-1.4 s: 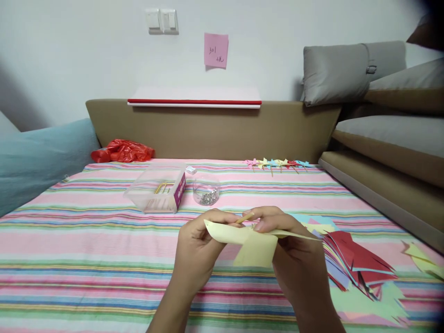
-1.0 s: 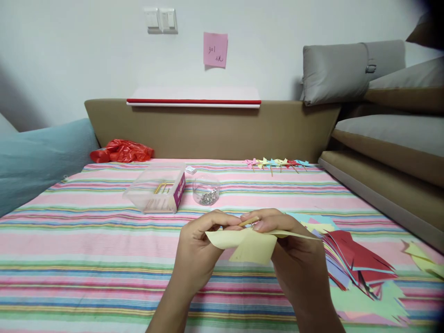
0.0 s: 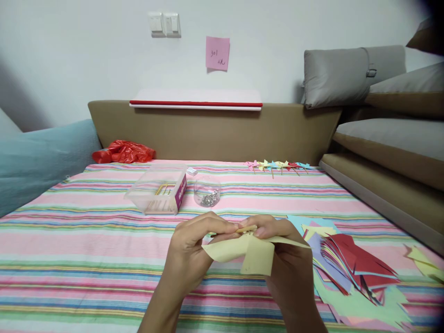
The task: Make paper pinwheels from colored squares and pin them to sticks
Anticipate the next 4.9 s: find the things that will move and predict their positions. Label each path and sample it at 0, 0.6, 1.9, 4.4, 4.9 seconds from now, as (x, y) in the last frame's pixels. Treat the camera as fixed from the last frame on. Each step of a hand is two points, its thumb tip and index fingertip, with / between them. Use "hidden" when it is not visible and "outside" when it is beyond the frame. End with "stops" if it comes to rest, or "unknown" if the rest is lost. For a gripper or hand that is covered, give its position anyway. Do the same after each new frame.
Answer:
yellow paper pinwheel: (254, 248) (251, 243) (247, 239) (242, 161) (242, 161)
right hand: (252, 240)/(258, 240) (249, 236)/(257, 236) (250, 231)/(258, 230) unknown

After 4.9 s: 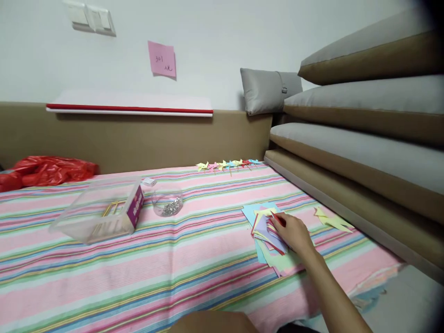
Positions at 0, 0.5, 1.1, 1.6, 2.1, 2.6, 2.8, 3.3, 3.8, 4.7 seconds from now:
red pinwheel paper: (281, 221) (281, 220) (283, 224) (290, 220) (311, 215) (295, 205) (240, 224) (176, 235) (185, 238) (187, 239)
right hand: (273, 217)/(272, 219) (276, 221)/(279, 214) (280, 218)/(275, 217) (293, 218)/(284, 214) (315, 212)/(305, 207) (297, 201)/(294, 196) (248, 212)/(243, 204) (200, 224)/(203, 204) (207, 246)/(198, 241) (204, 238)/(206, 242)

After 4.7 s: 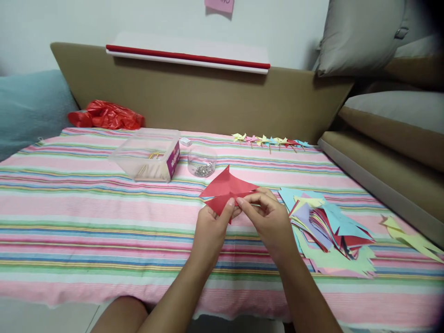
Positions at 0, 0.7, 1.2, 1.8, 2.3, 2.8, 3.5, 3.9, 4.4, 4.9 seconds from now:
red pinwheel paper: (229, 192) (242, 206) (249, 194) (236, 196) (233, 195) (227, 194) (235, 194) stops
left hand: (241, 198)/(243, 194) (246, 212)/(245, 195) (244, 206)/(234, 184) (238, 199)/(236, 208) (234, 198)/(231, 205) (228, 195)/(226, 201) (237, 199)/(235, 205) (237, 199)/(234, 206) (236, 200)/(231, 214) (234, 198)/(229, 213)
right hand: (240, 200)/(240, 205) (250, 206)/(242, 206) (254, 194)/(247, 196) (240, 199)/(238, 200) (247, 196)/(246, 187) (236, 212)/(235, 211) (242, 201)/(242, 204) (240, 200)/(241, 206) (238, 201)/(240, 207) (248, 194)/(253, 191)

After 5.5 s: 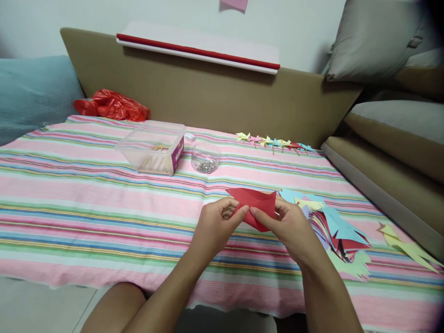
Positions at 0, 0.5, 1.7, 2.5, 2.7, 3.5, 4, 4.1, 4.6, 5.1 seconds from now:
red pinwheel paper: (253, 205) (258, 190) (225, 187) (237, 192) (238, 193) (246, 202) (251, 202) (253, 195) (243, 194) (225, 188)
left hand: (249, 206)/(230, 220) (250, 201)/(243, 194) (225, 185)/(224, 192) (237, 193)/(235, 199) (239, 193)/(234, 201) (246, 199)/(225, 214) (245, 198)/(238, 207) (247, 198)/(244, 196) (241, 194)/(244, 195) (225, 183)/(225, 192)
right hand: (250, 206)/(247, 205) (259, 190)/(258, 191) (238, 202)/(235, 201) (242, 197)/(241, 200) (242, 197)/(242, 200) (250, 202)/(244, 198) (248, 202)/(245, 200) (255, 195)/(251, 194) (244, 195)/(241, 196) (245, 201)/(257, 192)

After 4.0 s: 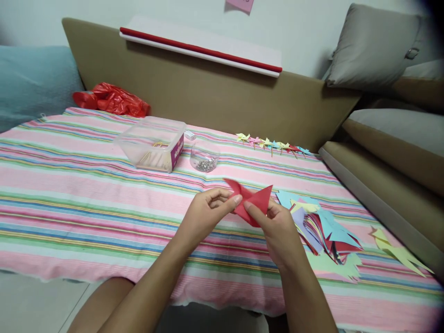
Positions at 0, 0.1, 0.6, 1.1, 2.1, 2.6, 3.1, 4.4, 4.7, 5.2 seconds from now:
red pinwheel paper: (248, 202) (250, 195) (240, 193) (222, 187) (232, 190) (234, 192) (235, 192) (214, 181) (208, 180) (210, 180)
left hand: (241, 198)/(235, 206) (244, 197)/(241, 195) (238, 193)/(241, 195) (222, 182)/(223, 191) (236, 191)/(234, 199) (239, 193)/(238, 200) (238, 194)/(241, 195) (212, 172)/(214, 196) (204, 169)/(209, 196) (204, 168)/(216, 192)
right hand: (244, 202)/(241, 199) (252, 194)/(248, 194) (241, 195)/(238, 195) (242, 200)/(254, 191) (242, 197)/(241, 200) (238, 197)/(242, 201) (239, 195)/(244, 205) (199, 153)/(199, 151) (190, 161)/(192, 161) (188, 162)/(190, 163)

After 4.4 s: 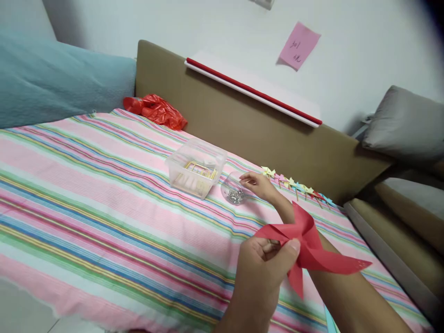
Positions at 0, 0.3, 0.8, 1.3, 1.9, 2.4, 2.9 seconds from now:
red pinwheel paper: (302, 248) (298, 246) (297, 244) (282, 231) (289, 223) (292, 233) (300, 243)
left hand: (304, 237)/(297, 264) (300, 234)/(290, 261) (300, 233)/(297, 258) (283, 222)/(281, 242) (297, 223)/(286, 226) (300, 233)/(287, 233) (306, 250)/(294, 253)
right hand: (240, 184)/(240, 182) (225, 187)/(226, 187) (222, 187)/(223, 188) (269, 217)/(273, 216) (284, 279)/(278, 254) (297, 277)/(284, 264) (344, 283)/(338, 276)

